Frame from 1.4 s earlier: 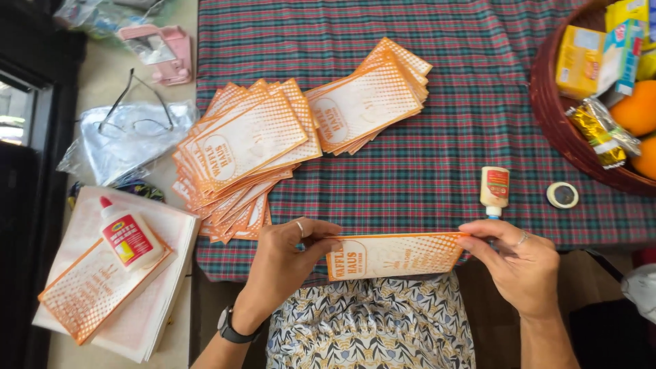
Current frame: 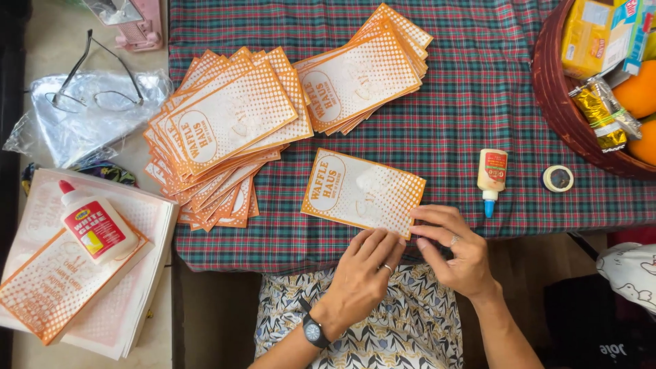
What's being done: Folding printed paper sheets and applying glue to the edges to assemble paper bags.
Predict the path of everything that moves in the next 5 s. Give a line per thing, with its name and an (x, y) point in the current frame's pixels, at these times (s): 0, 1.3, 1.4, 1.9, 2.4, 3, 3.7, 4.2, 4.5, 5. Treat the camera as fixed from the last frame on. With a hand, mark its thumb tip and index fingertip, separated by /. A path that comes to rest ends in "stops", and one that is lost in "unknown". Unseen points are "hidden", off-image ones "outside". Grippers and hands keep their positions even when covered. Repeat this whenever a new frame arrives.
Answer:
orange and white printed paper bag sheet: (363, 193) (364, 195) (363, 195) (359, 216) (371, 246) (405, 263) (365, 205) (366, 207) (361, 204) (360, 208)
left hand: (387, 258)/(403, 240) (405, 244)/(409, 226) (402, 246)/(409, 226) (398, 253)/(409, 242) (428, 259)/(424, 247) (393, 252)/(387, 248) (304, 243)/(327, 224) (346, 261)/(345, 236) (383, 214)/(372, 221) (368, 222)/(319, 166)
right hand: (418, 237)/(411, 229) (415, 202)/(414, 177) (416, 201)/(414, 177) (411, 224)/(406, 197) (432, 267)/(436, 246) (459, 256)/(469, 247) (413, 242)/(411, 234) (440, 182)/(448, 151) (395, 212)/(404, 173) (392, 221)/(404, 176)

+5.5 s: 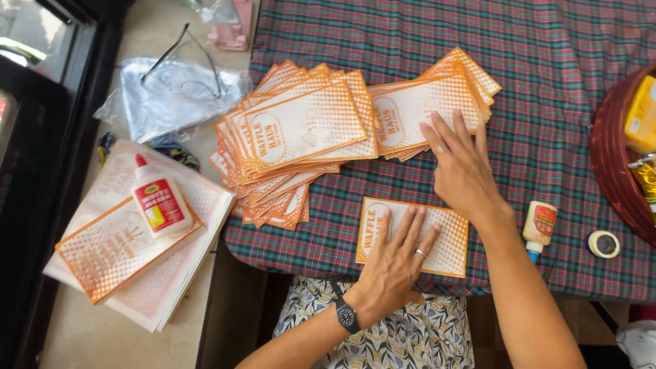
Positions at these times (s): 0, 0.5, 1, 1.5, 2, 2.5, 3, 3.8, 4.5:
orange and white printed paper bag sheet: (413, 237) (424, 223) (422, 224) (419, 225) (421, 229) (434, 227) (427, 215) (404, 202) (412, 204)
small glue bottle with blue tip: (539, 227) (539, 227) (535, 223) (553, 230) (542, 236) (533, 236) (538, 220) (532, 211) (532, 211)
folded orange Waffle Haus sheet: (426, 112) (437, 123) stops
left hand: (426, 306)/(440, 225) (312, 144)/(335, 109) (433, 237)/(433, 231) (437, 245)/(431, 238) (431, 250)/(427, 261) (456, 221)/(433, 231) (428, 250)/(467, 238) (446, 240)/(447, 194) (449, 241)/(460, 211)
right hand: (446, 160)/(424, 125) (411, 262)/(419, 229) (532, 227)/(561, 218) (552, 235)/(567, 223) (557, 240)/(564, 233) (546, 237)/(565, 233) (548, 215)/(564, 202) (464, 261)/(464, 247) (475, 237)/(474, 229)

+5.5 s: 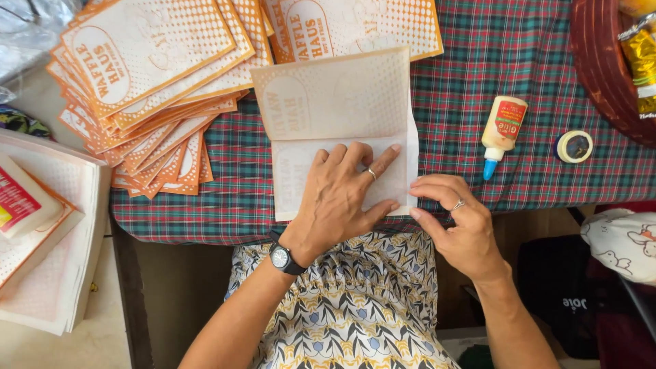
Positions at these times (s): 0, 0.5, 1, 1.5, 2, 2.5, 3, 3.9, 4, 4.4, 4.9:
orange and white printed paper bag sheet: (340, 137) (340, 138) (341, 139) (363, 135) (387, 145) (390, 149) (391, 149) (383, 155) (383, 156) (381, 153) (377, 160)
left hand: (393, 207)/(398, 146) (394, 206)/(400, 145) (397, 208)/(401, 147) (355, 220)/(384, 196) (329, 181)/(331, 163) (318, 191)/(327, 154) (312, 255)/(326, 154) (310, 203)/(317, 172) (312, 208)/(317, 172) (324, 260)/(303, 180) (313, 240)/(311, 228)
right hand: (410, 208)/(409, 193) (410, 201)/(410, 185) (416, 203)/(413, 187) (381, 234)/(377, 201) (354, 243)/(365, 203) (405, 237)/(406, 224) (415, 234)/(414, 227) (313, 246)/(305, 230) (315, 253)/(307, 238) (332, 235)/(330, 220) (333, 234)/(330, 231)

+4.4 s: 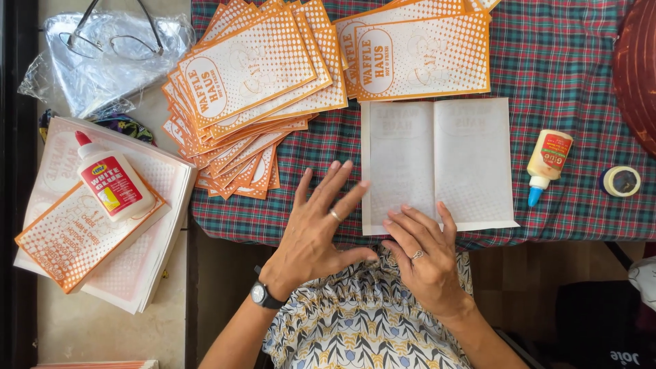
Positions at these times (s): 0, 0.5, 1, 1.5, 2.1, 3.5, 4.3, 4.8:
left hand: (380, 257)/(369, 183) (367, 241)/(367, 229) (368, 232)/(361, 224) (365, 231)/(351, 219) (359, 233)/(370, 232) (363, 231)/(390, 230) (370, 229)/(402, 228) (374, 230)/(396, 226)
right hand: (383, 239)/(385, 222) (385, 237)/(384, 234) (377, 229)/(384, 229) (374, 230)/(385, 225) (421, 223)/(432, 226) (472, 225)/(482, 225) (441, 248)/(427, 229) (456, 251)/(433, 231)

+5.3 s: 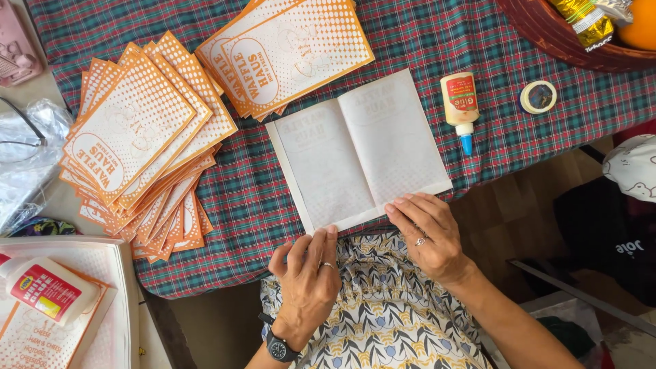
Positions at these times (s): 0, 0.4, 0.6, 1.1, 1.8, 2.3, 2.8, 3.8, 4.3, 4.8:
orange and white printed paper bag sheet: (358, 154) (357, 156) (360, 155) (361, 150) (360, 154) (359, 155) (350, 151) (343, 149) (348, 159) (349, 159)
left hand: (324, 246)/(331, 229) (353, 235)/(362, 218) (354, 234)/(363, 217) (350, 229)/(359, 213) (352, 241)/(375, 213) (350, 240)/(374, 214) (312, 215)/(324, 203) (316, 227)/(322, 208) (356, 238)/(350, 224) (357, 229)/(352, 229)
right hand: (389, 214)/(388, 209) (390, 213)/(388, 208) (391, 213)/(389, 210) (389, 211)/(390, 207) (394, 232)/(395, 212) (410, 222)/(414, 203) (415, 200)/(422, 182) (368, 204)/(375, 204) (374, 219)/(376, 221) (379, 217)/(383, 217)

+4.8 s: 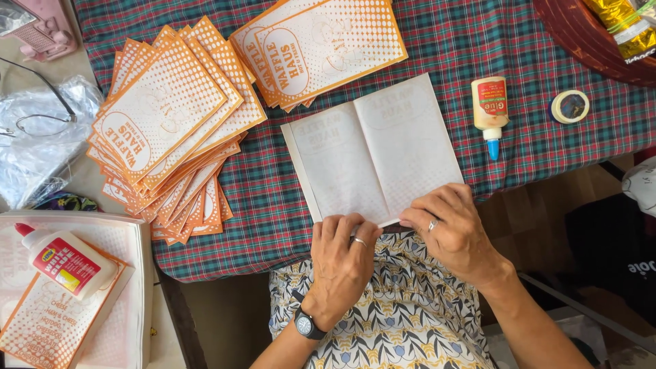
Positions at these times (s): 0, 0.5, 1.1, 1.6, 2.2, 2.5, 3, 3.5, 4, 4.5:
left hand: (377, 227)/(372, 227) (376, 220)/(369, 221) (358, 224)/(385, 220) (358, 227)/(392, 217) (362, 229)/(390, 219) (365, 224)/(368, 210) (356, 224)/(360, 207) (356, 224)/(360, 207) (357, 226)/(362, 211) (342, 229)/(384, 221)
right hand: (399, 217)/(403, 217) (397, 210)/(404, 210) (396, 213)/(405, 207) (437, 195)/(437, 189) (411, 234)/(405, 221) (403, 237)/(386, 222) (407, 232)/(379, 225) (427, 225)/(406, 216) (455, 217)/(440, 206) (448, 215)/(434, 206)

